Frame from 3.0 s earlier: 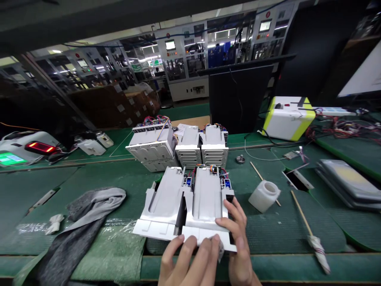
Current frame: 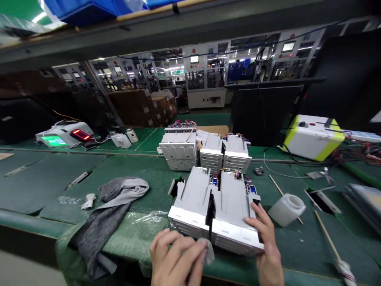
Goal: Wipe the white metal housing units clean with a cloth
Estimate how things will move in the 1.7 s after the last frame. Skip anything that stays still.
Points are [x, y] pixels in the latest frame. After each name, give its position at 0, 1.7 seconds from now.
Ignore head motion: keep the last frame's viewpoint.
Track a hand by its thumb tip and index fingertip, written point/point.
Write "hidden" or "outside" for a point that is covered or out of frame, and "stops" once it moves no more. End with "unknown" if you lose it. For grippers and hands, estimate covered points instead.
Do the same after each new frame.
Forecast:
right hand: [261, 241]/[244, 222] [247, 204]/[244, 197]

